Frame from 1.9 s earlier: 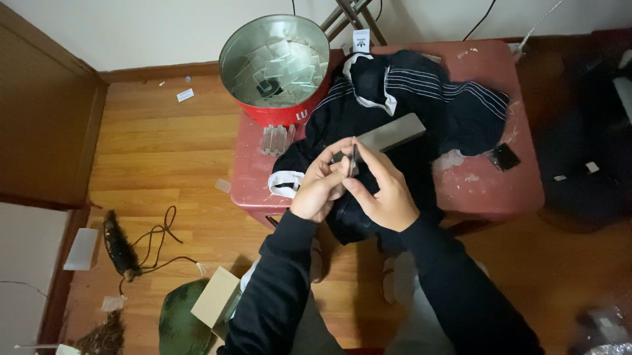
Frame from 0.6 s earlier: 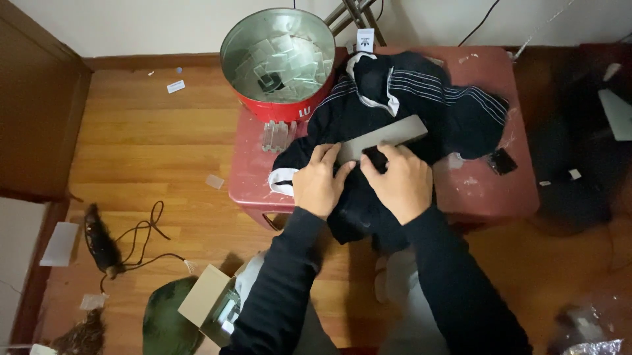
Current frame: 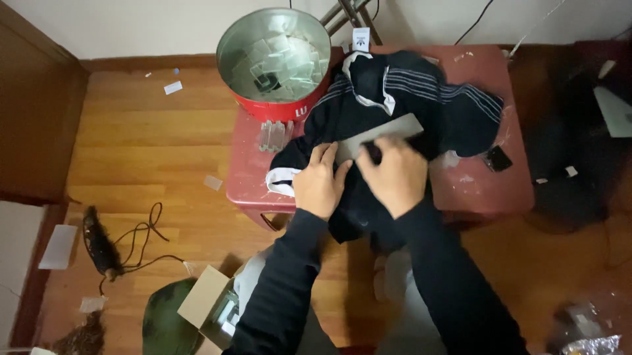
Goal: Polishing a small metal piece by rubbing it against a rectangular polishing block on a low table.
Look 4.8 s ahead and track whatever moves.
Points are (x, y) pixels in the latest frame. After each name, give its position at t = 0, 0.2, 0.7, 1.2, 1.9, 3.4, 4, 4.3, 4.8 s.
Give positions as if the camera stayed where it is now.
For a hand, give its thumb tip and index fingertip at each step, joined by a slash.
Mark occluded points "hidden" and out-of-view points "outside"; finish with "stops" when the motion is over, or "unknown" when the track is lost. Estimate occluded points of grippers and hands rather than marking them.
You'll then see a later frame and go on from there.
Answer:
small dark square piece: (372, 152) (385, 140) (369, 156) (397, 144) (394, 138) (385, 146) (382, 142) (387, 138) (377, 155)
left hand: (349, 164)/(334, 145) (349, 163)/(334, 146) (348, 164)/(333, 144) (346, 169)/(337, 149) (349, 171)/(344, 150) (383, 250)/(355, 257) (339, 231)/(328, 235) (350, 245)/(341, 236) (353, 244)/(347, 236)
right hand: (360, 151)/(376, 144) (373, 138)/(391, 133) (354, 157)/(371, 146) (384, 144)/(402, 136) (383, 137)/(400, 130) (372, 146)/(388, 138) (367, 142)/(384, 136) (374, 138)/(390, 132) (358, 153)/(377, 145)

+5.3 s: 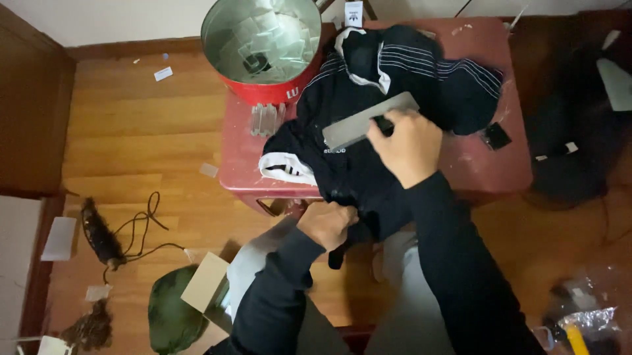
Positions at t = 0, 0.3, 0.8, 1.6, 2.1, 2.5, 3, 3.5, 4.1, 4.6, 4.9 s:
small dark square piece: (383, 124) (382, 126) (369, 133) (368, 136) (377, 127) (377, 130) (378, 129) (373, 135) (377, 136) (390, 125) (385, 125)
left hand: (348, 224)/(346, 226) (371, 221)/(360, 214) (342, 150)/(319, 122) (343, 155)/(324, 131) (340, 156)/(325, 129) (341, 156)/(327, 126) (341, 154)/(327, 123) (344, 153)/(327, 124) (341, 152)/(328, 129) stops
right hand: (368, 122)/(385, 118) (370, 126)/(387, 117) (359, 132)/(374, 126) (357, 135)/(375, 134) (366, 123)/(383, 121) (364, 130)/(382, 129) (366, 128)/(384, 128) (364, 137)/(381, 132) (362, 138)/(382, 134) (374, 127)/(394, 122) (374, 125)/(392, 121)

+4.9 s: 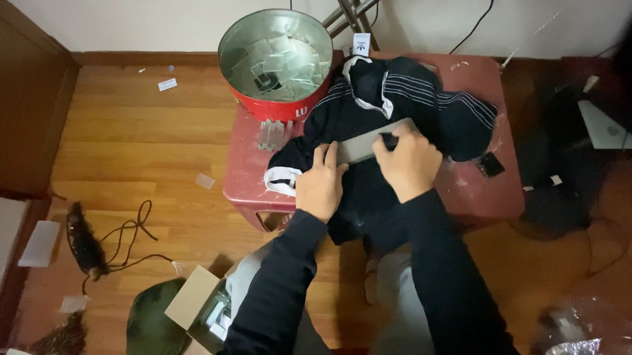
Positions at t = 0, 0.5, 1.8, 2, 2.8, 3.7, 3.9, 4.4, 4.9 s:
small dark square piece: (389, 141) (376, 155) (376, 153) (376, 147) (369, 155) (364, 158) (374, 142) (365, 155) (382, 142)
right hand: (379, 140)/(395, 138) (366, 154)/(382, 151) (366, 153)/(382, 149) (370, 144)/(384, 144) (356, 155)/(372, 151) (355, 157)/(370, 154) (363, 139)/(378, 138) (358, 154)/(373, 153) (372, 141)/(387, 141)

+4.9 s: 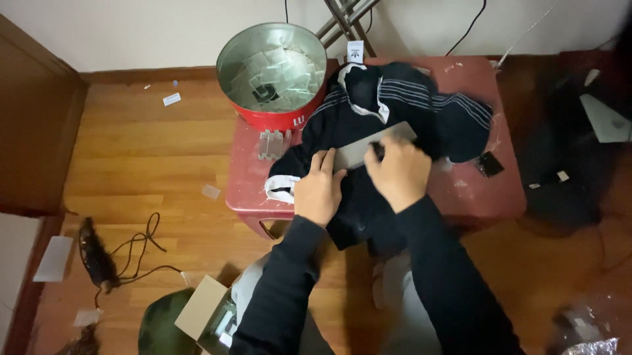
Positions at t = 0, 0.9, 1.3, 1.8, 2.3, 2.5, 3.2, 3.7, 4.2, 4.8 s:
small dark square piece: (377, 150) (383, 144) (381, 149) (369, 160) (381, 145) (373, 156) (381, 147) (366, 160) (377, 146) (377, 148)
right hand: (367, 149)/(383, 149) (375, 141)/(389, 137) (374, 148)/(387, 147) (360, 159)/(376, 157) (374, 144)/(388, 141) (364, 156)/(380, 156) (371, 145)/(386, 145) (358, 159)/(372, 156) (369, 143)/(383, 142) (368, 148)/(384, 146)

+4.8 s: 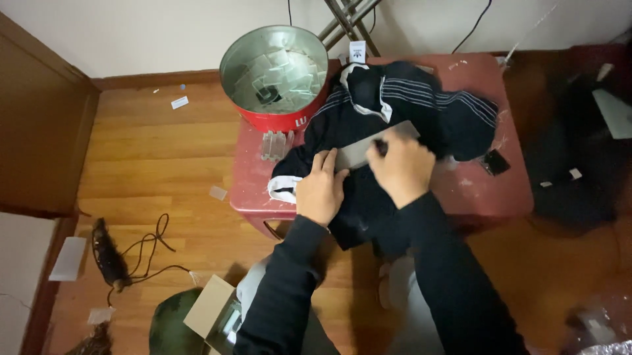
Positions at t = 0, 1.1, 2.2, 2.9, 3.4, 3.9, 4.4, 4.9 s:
small dark square piece: (380, 147) (374, 151) (365, 159) (375, 151) (369, 156) (379, 145) (368, 157) (380, 143)
right hand: (371, 146)/(387, 145) (366, 150)/(381, 149) (356, 158)/(373, 156) (366, 149)/(382, 148) (360, 155)/(376, 153) (371, 143)/(386, 142) (361, 155)/(376, 154) (374, 141)/(388, 139)

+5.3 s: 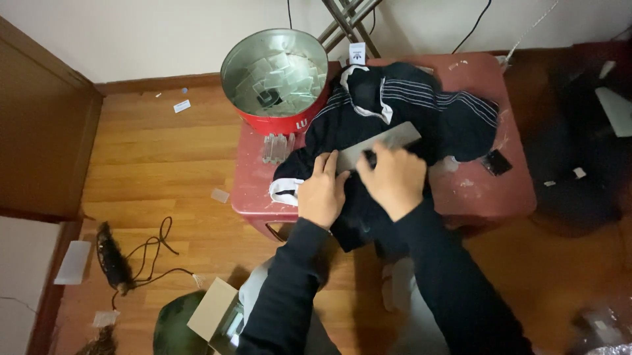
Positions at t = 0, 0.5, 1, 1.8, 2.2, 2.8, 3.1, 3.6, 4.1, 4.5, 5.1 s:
small dark square piece: (369, 158) (380, 146) (366, 162) (379, 147) (371, 158) (374, 155) (374, 153) (377, 149) (366, 160) (370, 157) (366, 162)
right hand: (362, 157)/(378, 156) (372, 143)/(386, 139) (358, 162)/(373, 158) (370, 145)/(385, 142) (361, 158)/(378, 157) (365, 154)/(381, 151) (366, 151)/(379, 151) (369, 146)/(384, 145) (358, 160)/(374, 158) (362, 157)/(378, 155) (362, 158)/(378, 155)

